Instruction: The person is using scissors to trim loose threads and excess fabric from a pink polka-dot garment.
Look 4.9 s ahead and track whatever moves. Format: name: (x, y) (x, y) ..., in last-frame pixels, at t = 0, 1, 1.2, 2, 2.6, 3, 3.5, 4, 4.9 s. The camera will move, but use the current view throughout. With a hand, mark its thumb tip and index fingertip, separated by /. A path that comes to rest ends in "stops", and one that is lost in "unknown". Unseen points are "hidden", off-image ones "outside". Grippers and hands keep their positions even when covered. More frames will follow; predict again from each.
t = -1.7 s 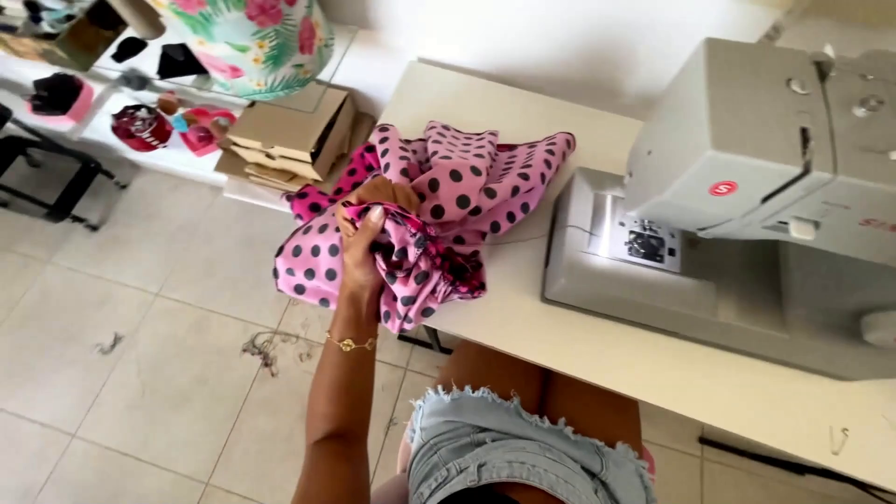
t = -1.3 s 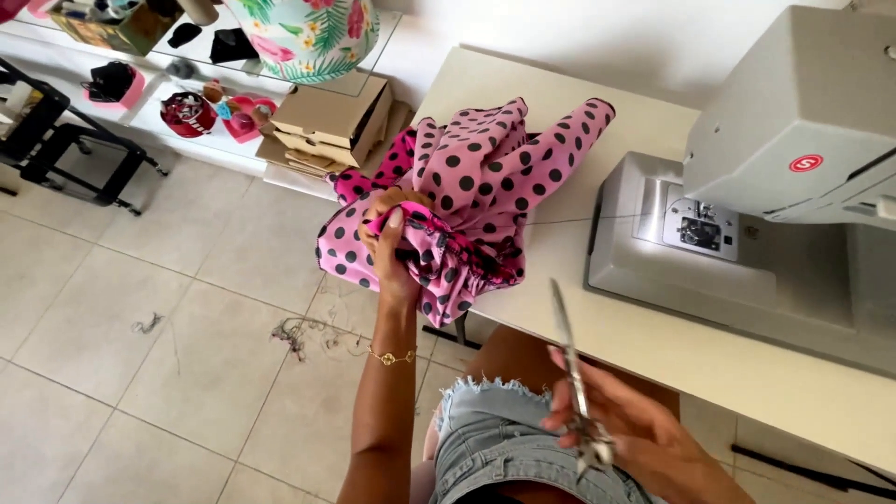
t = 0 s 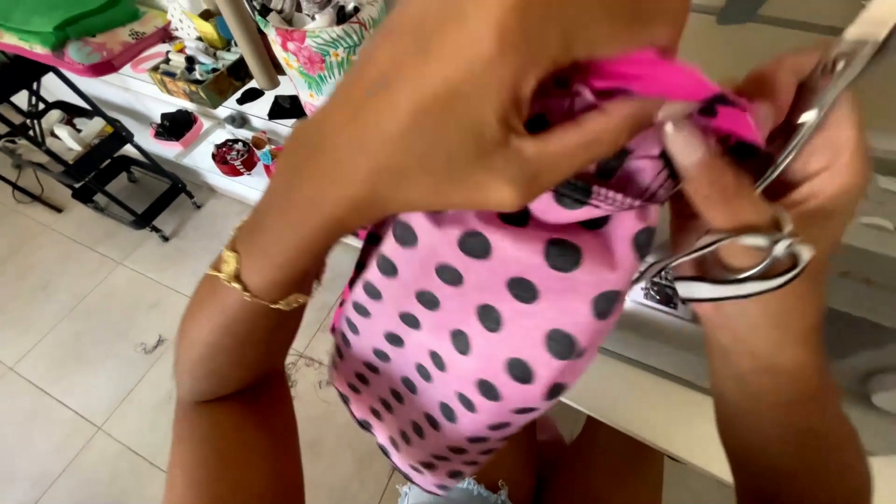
pink polka-dot garment: (497, 301) outside outside hidden outside outside outside outside outside
metal scissors: (784, 168) outside hidden outside outside outside outside outside outside
left hand: (671, 121)/(595, 116) outside outside unknown
right hand: (670, 137)/(745, 136) outside outside unknown

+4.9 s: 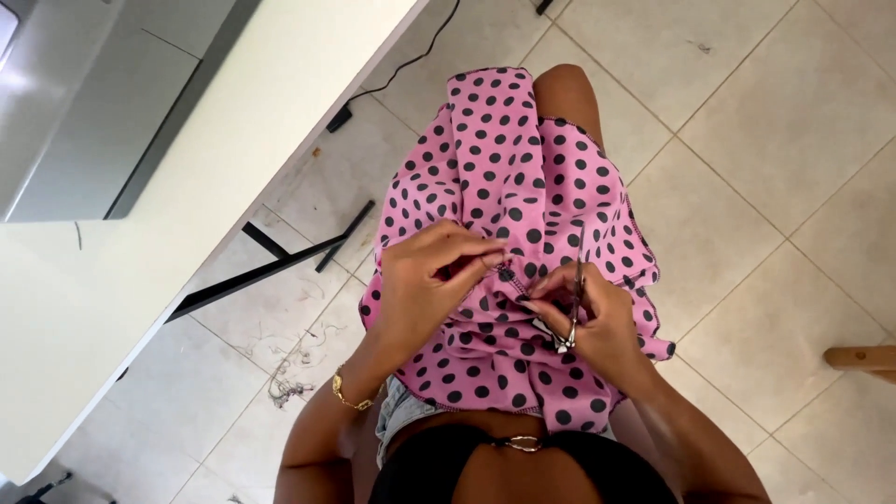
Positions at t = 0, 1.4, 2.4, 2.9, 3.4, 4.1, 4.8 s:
pink polka-dot garment: (511, 259) (513, 269) (494, 281) (509, 310) (700, 349) (521, 288) (521, 234)
metal scissors: (575, 294) (622, 205) (642, 238) (655, 298) outside (664, 230) (703, 200)
left hand: (502, 253)/(503, 245) (416, 265)/(410, 259) (453, 310)/(460, 273) (593, 336)/(579, 318) unknown
right hand: (524, 303)/(543, 284) (625, 265)/(647, 198) (582, 277)/(614, 266) (601, 337)/(618, 268) outside (606, 250)/(646, 238) (630, 218)/(663, 183)

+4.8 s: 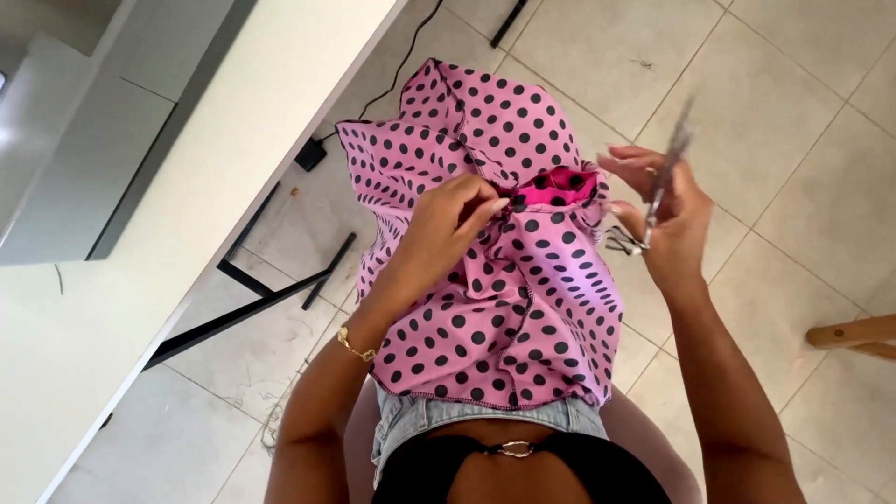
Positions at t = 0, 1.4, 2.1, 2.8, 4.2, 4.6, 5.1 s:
metal scissors: (655, 193) (649, 207) (563, 169) (554, 228) (537, 285) (534, 280) (543, 290)
left hand: (500, 203)/(496, 212) (365, 308)/(364, 303) (454, 241)/(444, 206) (505, 224)/(502, 208) (499, 211)/(513, 218) (511, 222)/(508, 218) (510, 223)/(510, 216)
right hand: (593, 216)/(619, 182) (598, 237)/(605, 215) (525, 195)/(557, 185) (523, 207)/(535, 212) (540, 308)/(505, 295) (526, 313)/(509, 293) (537, 325)/(527, 313)

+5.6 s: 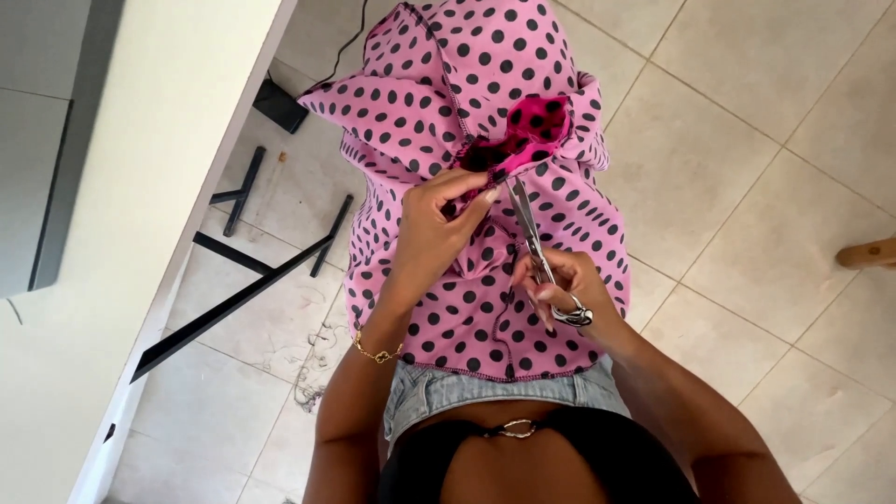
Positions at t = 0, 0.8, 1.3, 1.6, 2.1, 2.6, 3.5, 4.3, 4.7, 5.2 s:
pink polka-dot garment: (483, 210) (489, 209) (491, 210) (493, 210) (499, 210) (500, 210) (502, 206) (501, 194) (500, 207) (504, 178)
metal scissors: (539, 256) (550, 255) (574, 251) (560, 258) (564, 255) (567, 259) (505, 331) (557, 326) stops
left hand: (497, 191)/(501, 181) (504, 190)/(506, 192) (503, 191)/(504, 198) (507, 190)/(478, 220) (510, 189)/(465, 223) (505, 189)/(474, 225) (491, 183)/(477, 212) (510, 186)/(491, 218) (518, 191)/(503, 216) (548, 199)/(532, 197)
right hand: (535, 291)/(518, 280) (543, 289)/(526, 281) (566, 287)/(546, 271) (551, 295)/(537, 286) (553, 290)/(534, 281) (555, 297)/(541, 284) (545, 322)/(488, 300) (562, 178)/(554, 181) (556, 172)/(544, 174) (555, 199)/(556, 201)

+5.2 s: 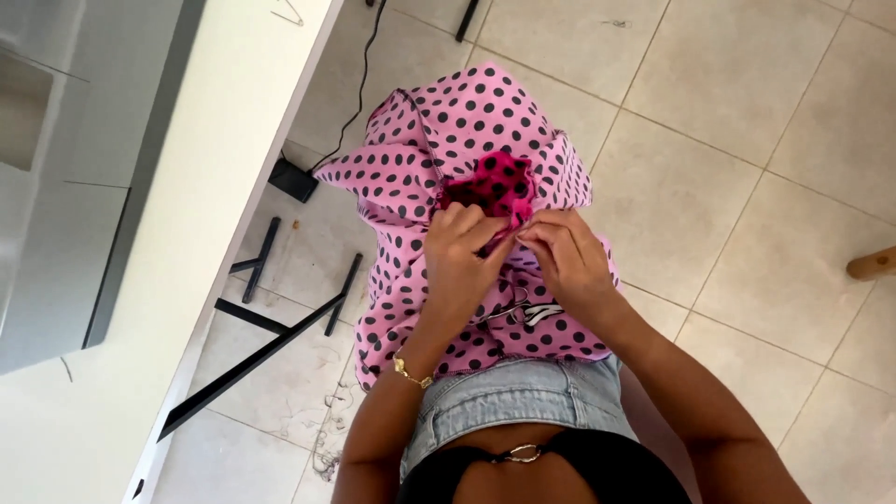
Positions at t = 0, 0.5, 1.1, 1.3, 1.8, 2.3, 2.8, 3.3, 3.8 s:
pink polka-dot garment: (479, 217) (481, 211) (476, 224) (475, 223) (473, 219) (470, 234) (466, 235) (461, 227) (463, 224)
left hand: (520, 231)/(506, 231) (521, 229)/(504, 237) (505, 259)/(504, 233) (472, 214)/(493, 214) (475, 213)/(487, 226) (472, 220)/(480, 224) (453, 205)/(474, 220) (438, 186)/(444, 180) (428, 204)/(432, 201)
right hand: (522, 229)/(524, 231) (504, 291)/(502, 288) (607, 321)/(605, 319) (568, 273)/(568, 271) (485, 258)/(479, 275) (511, 287)/(506, 300) (579, 285)/(579, 290) (496, 283)/(519, 277) (505, 301)/(515, 296)

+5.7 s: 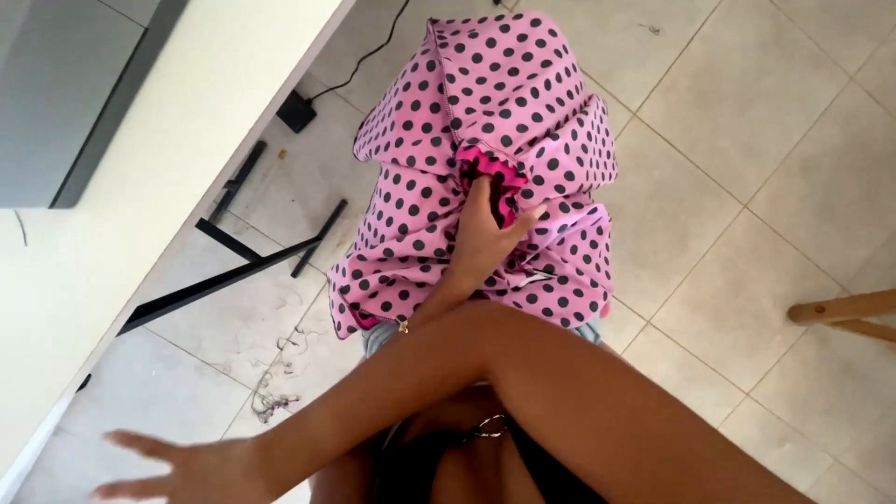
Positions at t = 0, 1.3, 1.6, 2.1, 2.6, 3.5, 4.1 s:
pink polka-dot garment: (483, 182) (490, 188) (481, 184) (483, 186) (765, 323) outside (722, 496)
metal scissors: (535, 280) hidden (532, 283) (627, 299) outside outside outside
left hand: (536, 214)/(505, 175) (491, 166)/(509, 149) (491, 183)/(493, 164) (520, 183)/(512, 127) (770, 269)/(878, 348) unknown

